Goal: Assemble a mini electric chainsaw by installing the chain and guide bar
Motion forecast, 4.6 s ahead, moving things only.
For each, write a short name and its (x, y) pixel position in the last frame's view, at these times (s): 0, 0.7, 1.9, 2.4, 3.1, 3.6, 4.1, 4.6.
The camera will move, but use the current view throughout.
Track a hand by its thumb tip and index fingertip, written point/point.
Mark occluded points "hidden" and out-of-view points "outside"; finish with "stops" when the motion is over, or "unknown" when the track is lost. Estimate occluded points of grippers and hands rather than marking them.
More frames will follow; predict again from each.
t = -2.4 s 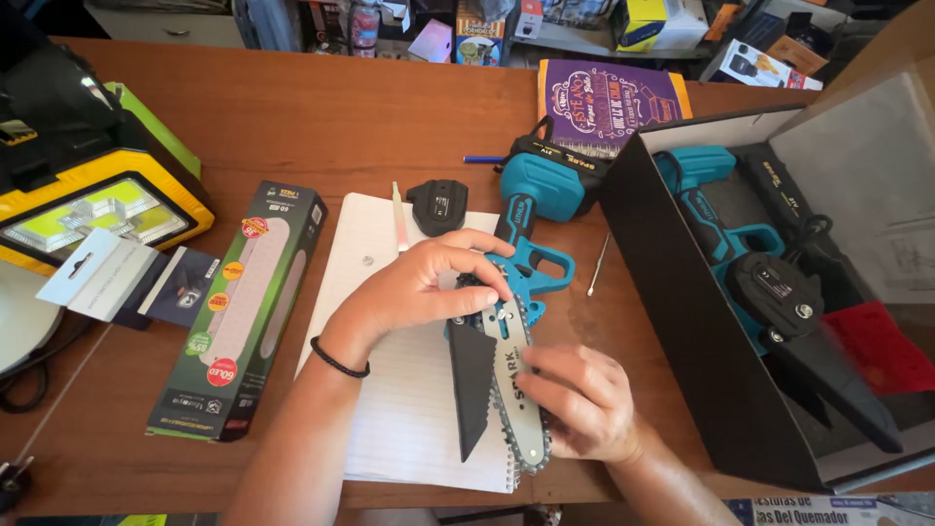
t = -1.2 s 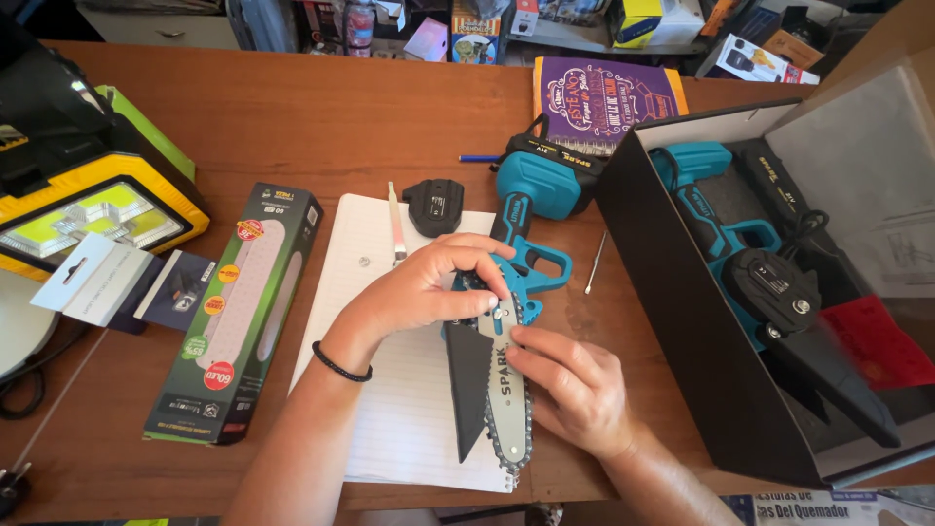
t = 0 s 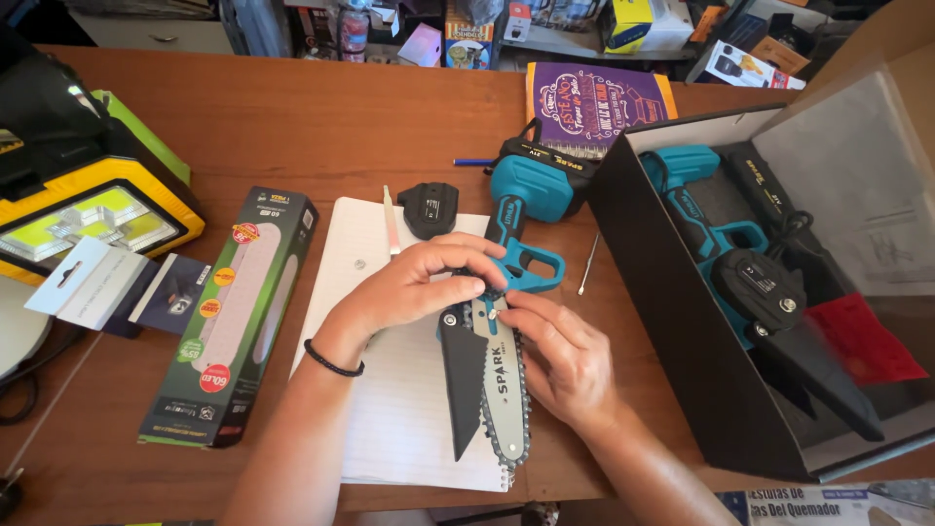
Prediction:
teal mini chainsaw: (501, 272) (498, 269) (501, 266) (502, 266) (502, 267) (503, 259) (502, 244) (498, 240)
saw chain loop: (523, 380) (522, 377) (519, 376) (520, 375) (520, 378) (521, 372) (521, 362) (518, 322)
left hand: (482, 290)/(501, 285) (466, 293)/(455, 281) (480, 271)/(465, 269) (495, 262)/(478, 260) (487, 255)/(498, 244) (493, 254)/(502, 250) (496, 261)/(500, 252) (491, 264)/(478, 262)
right hand: (515, 336)/(501, 313) (514, 339)/(499, 313) (528, 337)/(503, 315) (525, 339)/(500, 314) (506, 346)/(503, 318) (523, 266)/(515, 264) (505, 281)/(508, 278) (503, 286)/(511, 280)

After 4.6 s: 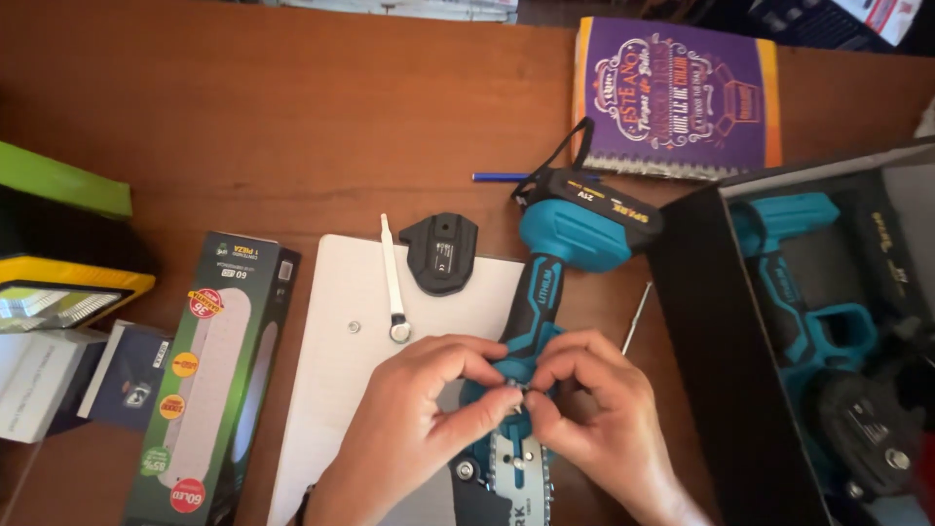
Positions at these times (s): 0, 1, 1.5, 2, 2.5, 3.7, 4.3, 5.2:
left hand: (516, 399)/(499, 389) (495, 398)/(492, 390) (499, 396)/(497, 385) (512, 412)/(496, 391) (512, 413)/(494, 388) (498, 385)/(496, 383) (501, 392)/(498, 382) (496, 377)/(500, 358)
right hand: (528, 397)/(539, 393) (528, 391)/(529, 385) (527, 388)/(531, 382) (525, 376)/(526, 374) (519, 372)/(524, 375) (533, 402)/(537, 395) (536, 389)/(543, 395) (527, 386)/(535, 386)

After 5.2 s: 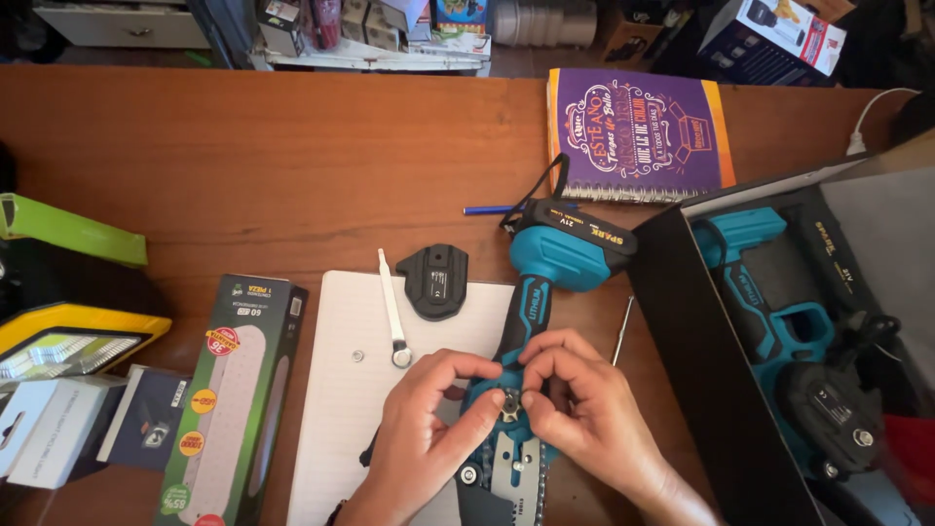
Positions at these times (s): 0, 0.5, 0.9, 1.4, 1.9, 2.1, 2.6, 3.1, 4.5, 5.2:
teal mini chainsaw: (519, 352) (519, 349) (519, 345) (521, 347) (523, 362) (526, 370) (527, 376) (527, 377) (521, 399) (533, 421)
silver guide bar: (517, 484) (517, 484) (517, 484) (517, 484) (517, 484) (517, 484) (520, 518) outside outside outside
saw chain loop: (542, 476) (542, 474) (547, 471) (546, 472) (543, 498) (545, 509) (544, 516) (535, 502) (537, 513) outside
left hand: (496, 393)/(499, 376) (501, 392)/(512, 386) (500, 391)/(512, 385) (494, 390)/(505, 387) (499, 418)/(509, 397) (484, 446)/(518, 416) (489, 515)/(512, 478) outside/(453, 481) outside outside
right hand: (525, 401)/(532, 401) (528, 397)/(531, 396) (529, 380)/(525, 378) (534, 387)/(525, 375) (536, 398)/(522, 387) (537, 396)/(526, 387) (540, 392)/(536, 391) (542, 393)/(539, 387) (541, 492)/(527, 447) (530, 497)/(522, 460)

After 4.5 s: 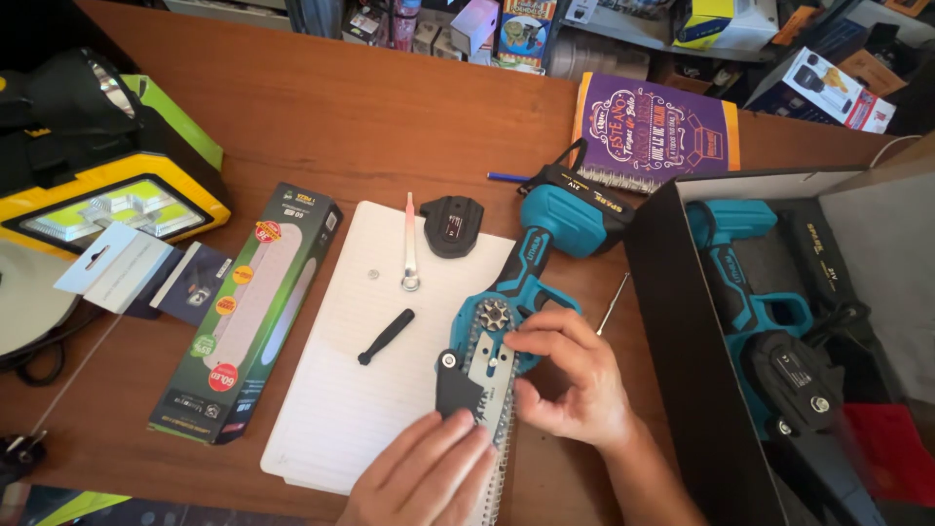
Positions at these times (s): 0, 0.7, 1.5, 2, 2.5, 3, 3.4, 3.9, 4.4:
teal mini chainsaw: (511, 294) (517, 309) (517, 312) (512, 316) (526, 325) (538, 355) (530, 345) (529, 346) (522, 350)
silver guide bar: (488, 392) (480, 406) (486, 413) (484, 418) (488, 425) (498, 453) (488, 423) stops
saw chain loop: (508, 392) (496, 404) (504, 405) (504, 408) (498, 411) (501, 424) (484, 399) (477, 409) (472, 405)
thin metal screwdriver shaft: (614, 302) (614, 302) (614, 302) (614, 302) (605, 298) (596, 294) (570, 313) (564, 325) (547, 382)
left hand: (497, 463)/(494, 449) (456, 464)/(467, 441) (496, 477)/(494, 462) (487, 484)/(495, 467) (480, 475)/(480, 455) (480, 475)/(487, 442) (475, 433)/(465, 426) (473, 434)/(458, 430) (467, 434)/(450, 424)
right hand: (515, 379)/(510, 341) (506, 392)/(504, 355) (501, 398)/(510, 361) (504, 395)/(511, 345) (579, 323)/(581, 303) (599, 329)/(611, 329) (588, 326)/(604, 317) (590, 338)/(590, 330) (576, 409)/(565, 395)

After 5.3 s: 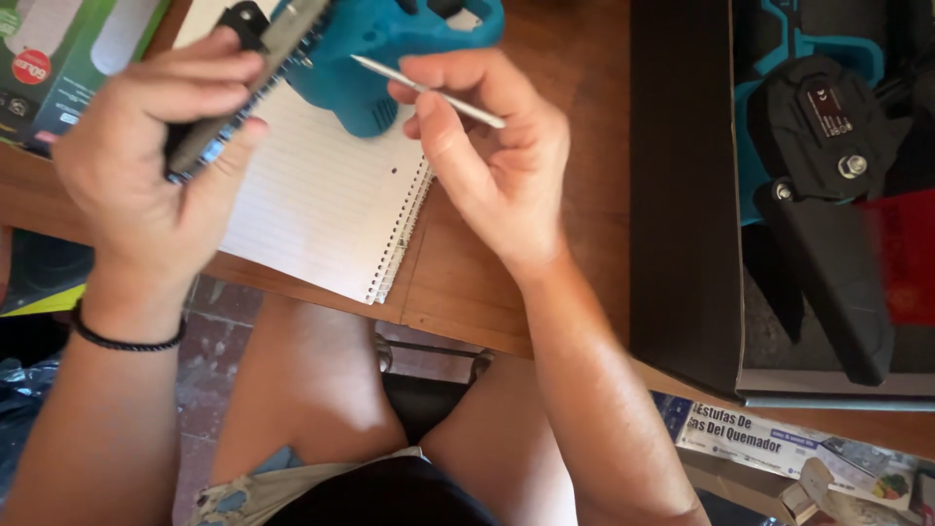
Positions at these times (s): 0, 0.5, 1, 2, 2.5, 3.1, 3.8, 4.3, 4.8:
teal mini chainsaw: (358, 37) (372, 24) (381, 21) (345, 8) (321, 14) (298, 41) (287, 31) (319, 34) (344, 48)
silver guide bar: (251, 76) (273, 91) (289, 100) (274, 109) (259, 89) (243, 87) (242, 78) (261, 82) (263, 94)
saw chain loop: (267, 85) (291, 101) (312, 104) (303, 119) (288, 105) (267, 101) (268, 94) (287, 96) (293, 107)
thin metal screwdriver shaft: (428, 92) (391, 82) (410, 80) (397, 203) (323, 195) (314, 168) (276, 141) (282, 142) (298, 171)
left hand: (263, 116)/(233, 92) (283, 138)/(255, 120) (308, 155)/(275, 132) (211, 158)/(263, 157) (212, 140)/(243, 137) (173, 128)/(240, 128) (180, 122)/(233, 126) (209, 131)/(241, 133) (205, 142)/(249, 143)
right hand: (423, 99)/(411, 73) (388, 93)/(397, 84) (406, 87)/(415, 82) (416, 216)/(397, 205) (351, 207)/(378, 197) (348, 184)/(336, 187) (336, 184)/(310, 165) (313, 217)/(325, 166) (310, 208)/(325, 220)

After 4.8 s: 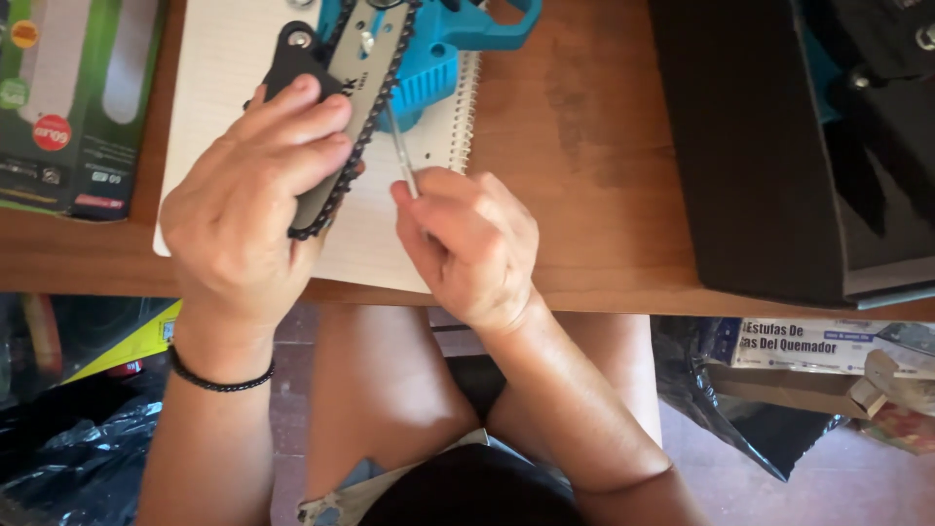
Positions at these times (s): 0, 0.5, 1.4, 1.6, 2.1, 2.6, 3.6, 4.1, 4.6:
teal mini chainsaw: (416, 37) (429, 49) (441, 48) (438, 45) (436, 6) outside outside outside outside
silver guide bar: (349, 99) (356, 113) (361, 118) (368, 118) (368, 112) (363, 110) (350, 110) (350, 141) (359, 139)
saw chain loop: (377, 105) (382, 118) (386, 123) (394, 123) (395, 116) (393, 114) (382, 113) (382, 144) (388, 146)
thin metal screwdriver shaft: (406, 164) (390, 175) (408, 169) (427, 167) (514, 121) (473, 107) (575, 34) outside outside
left hand: (308, 157)/(343, 149) (348, 160)/(344, 155) (369, 187)/(347, 159) (325, 175)/(356, 172) (344, 172)/(362, 167) (347, 170)/(362, 160) (341, 191)/(351, 180) (340, 248)/(197, 172) (445, 176)/(397, 111)
right hand: (400, 200)/(424, 206) (402, 221)/(378, 213) (412, 229)/(402, 238) (428, 235)/(411, 228) (529, 142)/(554, 143) (480, 121)/(507, 131) outside outside outside

